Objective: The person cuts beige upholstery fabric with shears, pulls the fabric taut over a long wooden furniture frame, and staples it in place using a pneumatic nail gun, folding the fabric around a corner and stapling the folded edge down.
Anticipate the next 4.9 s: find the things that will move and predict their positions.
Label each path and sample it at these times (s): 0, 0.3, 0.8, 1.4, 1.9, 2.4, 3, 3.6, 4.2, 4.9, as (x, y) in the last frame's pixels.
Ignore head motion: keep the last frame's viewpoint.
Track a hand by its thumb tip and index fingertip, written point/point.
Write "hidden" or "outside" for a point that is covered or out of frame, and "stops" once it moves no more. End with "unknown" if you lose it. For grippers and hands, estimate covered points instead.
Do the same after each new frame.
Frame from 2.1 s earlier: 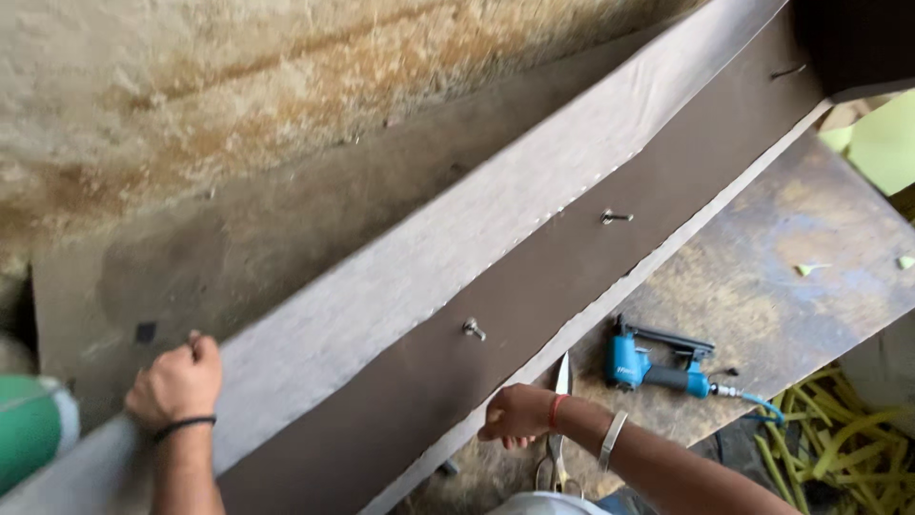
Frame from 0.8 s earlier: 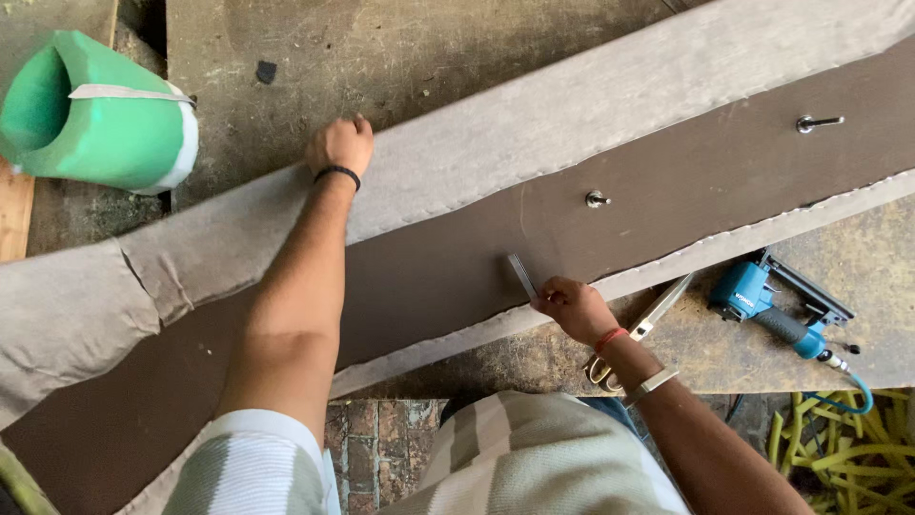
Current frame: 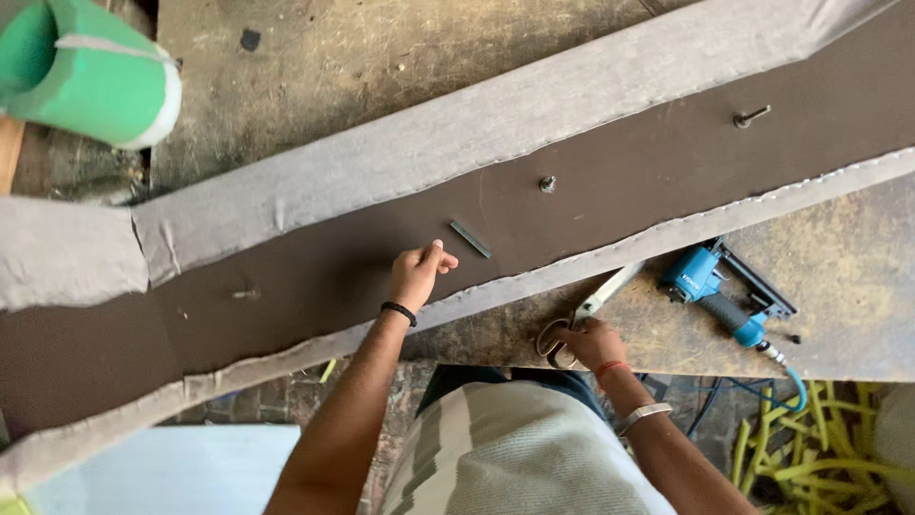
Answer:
large brass-handled shears: (583, 312) (546, 349) (234, 436) (161, 361) (75, 367) (49, 362) (70, 336) (20, 304) outside (70, 256)
beige upholstery fabric: (64, 255) (64, 255) (64, 255) outside (17, 259) (8, 258) (12, 263) outside outside outside
left hand: (440, 240)/(452, 260) (464, 288)/(471, 291) (256, 329)/(282, 343) (31, 300)/outside outside outside outside outside outside outside
right hand: (557, 333)/(574, 335) (540, 364)/(540, 370) (338, 380)/(325, 401) (244, 383)/(267, 383) (176, 390)/(178, 417) (163, 393)/(156, 418) (164, 371)/(157, 396) (112, 343)/(149, 355) (82, 342)/(110, 359) (170, 290)/(200, 290)

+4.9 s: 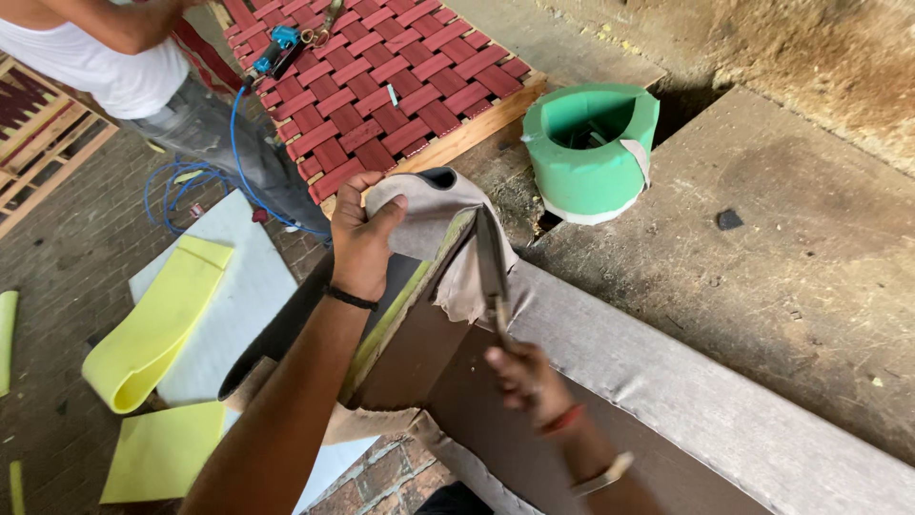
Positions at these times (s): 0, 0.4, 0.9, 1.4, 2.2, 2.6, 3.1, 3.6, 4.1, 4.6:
large brass-handled shears: (496, 300) (544, 269) (532, 252) (518, 248) (525, 344) (492, 340) (475, 305) (506, 327) (495, 320) (453, 325)
beige upholstery fabric: (429, 222) (427, 224) (425, 233) (415, 246) (414, 257) (402, 279) (408, 279) (416, 268) (412, 272) (395, 270)
left hand: (399, 201)/(383, 182) (403, 227)/(399, 203) (399, 244)/(402, 220) (386, 266)/(405, 242) (355, 407)/(367, 355) (360, 389)/(351, 384) (368, 377)/(355, 371) (379, 376)/(365, 367) (380, 381)/(368, 372) (372, 376)/(365, 371)
right hand: (494, 351)/(504, 365) (578, 317)/(584, 332) (596, 273)/(579, 304) (555, 271)/(559, 286) (548, 382)/(571, 358) (528, 349)/(547, 327) (514, 288)/(515, 273) (544, 307)/(539, 286) (535, 321)/(540, 296) (487, 317)/(491, 292)

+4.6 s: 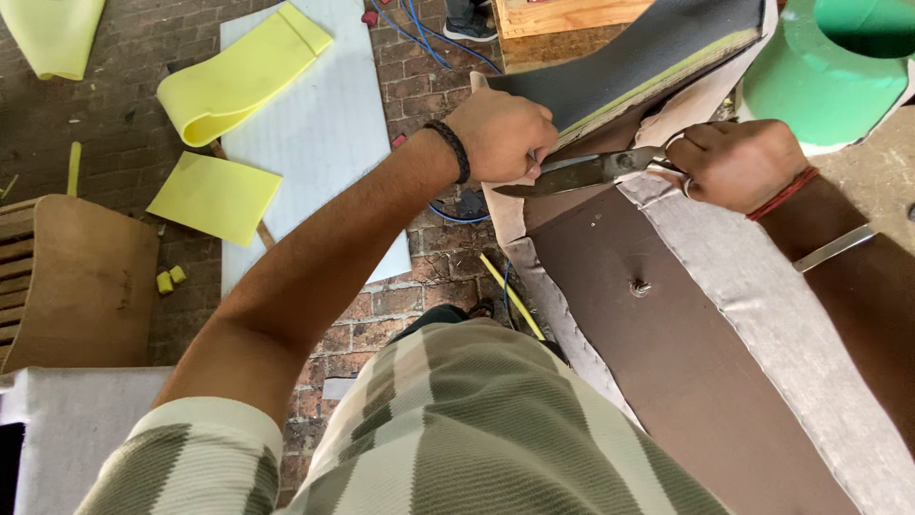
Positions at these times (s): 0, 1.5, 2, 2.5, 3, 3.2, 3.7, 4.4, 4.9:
large brass-handled shears: (615, 167) (488, 221) (509, 194) (498, 356) (449, 299) (400, 235) (450, 160) (525, 75) (609, 17)
beige upholstery fabric: (615, 72) (588, 64) (619, 102) (645, 132) (611, 96) (579, 67) (571, 70) (604, 48) (654, 2)
strip of grey-backed fabric: hidden hidden hidden hidden hidden hidden hidden (531, 35) outside
left hand: (530, 169)/(527, 161) (423, 212)/(430, 210) (430, 175)/(445, 119) (524, 239)/(568, 225) (540, 90)/(581, 50) (485, 78)/(491, 69) (465, 87)/(458, 85) (452, 17)/(441, 12) outside
right hand: (661, 172)/(677, 151) (475, 280)/(479, 289) (477, 254)/(470, 273) (448, 369)/(442, 384) (398, 337)/(401, 341) (360, 287)/(366, 289) (411, 193)/(397, 221) (504, 92)/(474, 117) (580, 7)/(552, 31)

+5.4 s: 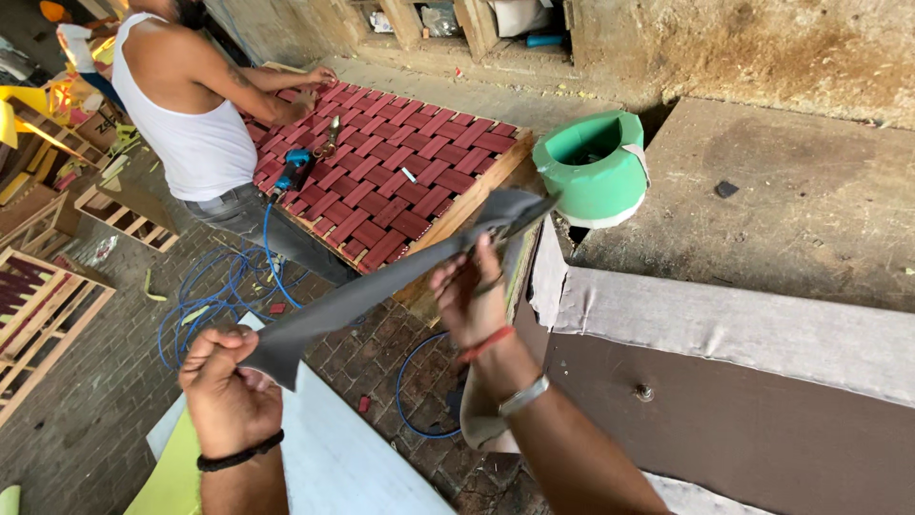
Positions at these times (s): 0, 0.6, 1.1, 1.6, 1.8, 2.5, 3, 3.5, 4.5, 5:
large brass-handled shears: (493, 240) (529, 230) (698, 329) stops
blue pneumatic staple gun: hidden hidden hidden hidden hidden hidden outside outside (634, 332) (638, 267)
beige upholstery fabric: (500, 329) (523, 336) (523, 336) (517, 313) (515, 279) (530, 284) (635, 292) (635, 292) (521, 308) (523, 328)
strip of grey-backed fabric: (372, 290) (343, 296) (437, 489) hidden hidden hidden hidden hidden hidden hidden
left hand: (247, 339)/(237, 342) (214, 339)/(199, 348) (380, 341)/(392, 328) (530, 215)/(559, 216) (537, 218)/(562, 226) (558, 212)/(554, 228) outside (909, 434)/outside (508, 251)/(513, 236) (534, 221)/(559, 223)
right hand: (485, 245)/(470, 267) (511, 238)/(521, 266) (681, 354)/(701, 383) (635, 349)/(641, 338) (556, 281)/(569, 286) (775, 374)/(788, 387) outside outside (632, 365)/(646, 359) (580, 304)/(593, 294)

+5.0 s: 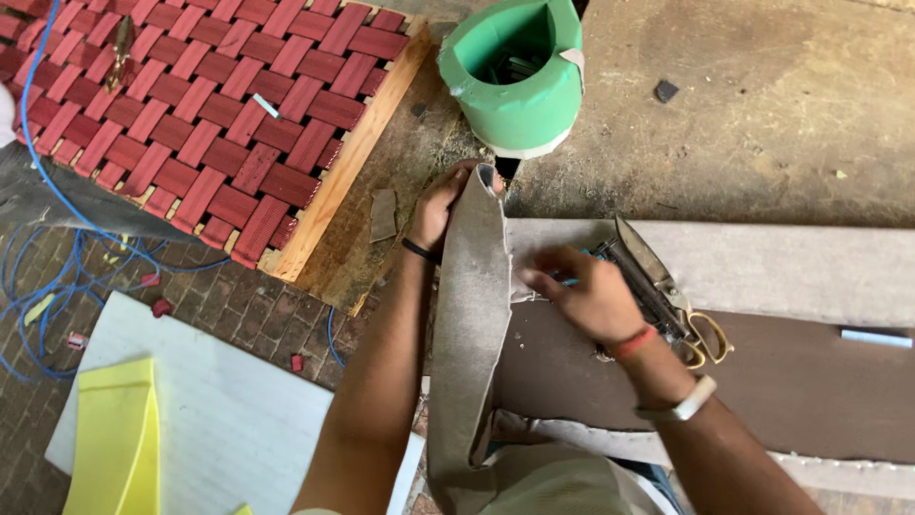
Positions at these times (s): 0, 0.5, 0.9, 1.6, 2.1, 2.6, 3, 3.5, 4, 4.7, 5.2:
blue pneumatic staple gun: (629, 293) (629, 293) (629, 293) (629, 293) (634, 278) (603, 287) (595, 214) (559, 216) (540, 244) (575, 298) (575, 298)
beige upholstery fabric: (469, 315) (467, 307) (472, 307) (469, 317) (467, 311) (466, 318) (462, 329) (457, 337) (453, 345) (468, 327) (450, 356)
left hand: (457, 170)/(488, 166) (470, 170)/(482, 186) (485, 177)/(495, 190) (462, 197)/(463, 182) (471, 207)/(437, 187) (470, 207)/(443, 179) (468, 211)/(439, 188) (472, 231)/(440, 196) (484, 259)/(437, 189) outside/(424, 412) (479, 436)/(446, 388)
right hand: (531, 277)/(541, 256) (494, 206)/(510, 223) (485, 191)/(487, 205) (490, 212)/(493, 225) (532, 277)/(546, 261) (577, 323)/(584, 272) (554, 235)/(552, 219) (529, 235)/(530, 224) (526, 256)/(530, 260) (507, 418)/(459, 428) (451, 436)/(426, 446)

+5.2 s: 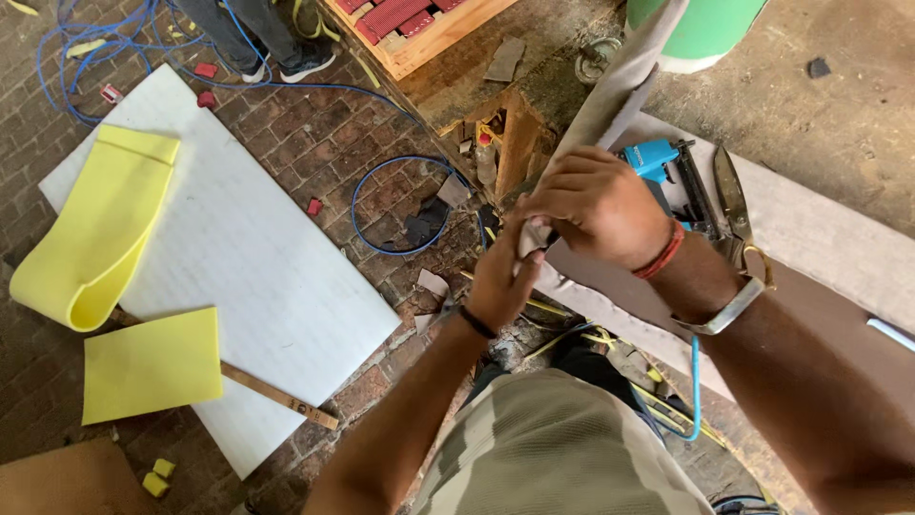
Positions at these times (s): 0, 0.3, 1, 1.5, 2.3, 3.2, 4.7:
blue pneumatic staple gun: (669, 183) (669, 183) (669, 183) (669, 183) (669, 183) (633, 265) (595, 258)
beige upholstery fabric: (600, 122) (597, 137) (592, 141) (590, 141) (579, 141) (574, 145) (559, 153)
left hand: (540, 252)/(528, 202) (538, 243)/(535, 202) (537, 250)/(548, 231) (533, 256)/(546, 238) (541, 256)/(514, 190) (524, 257)/(501, 199) (480, 218)/(497, 209)
right hand: (540, 217)/(522, 209) (575, 250)/(551, 220) (572, 252)/(587, 243) (553, 249)/(543, 265) (541, 246)/(534, 244) (622, 291)/(621, 267) (621, 141)/(585, 150)

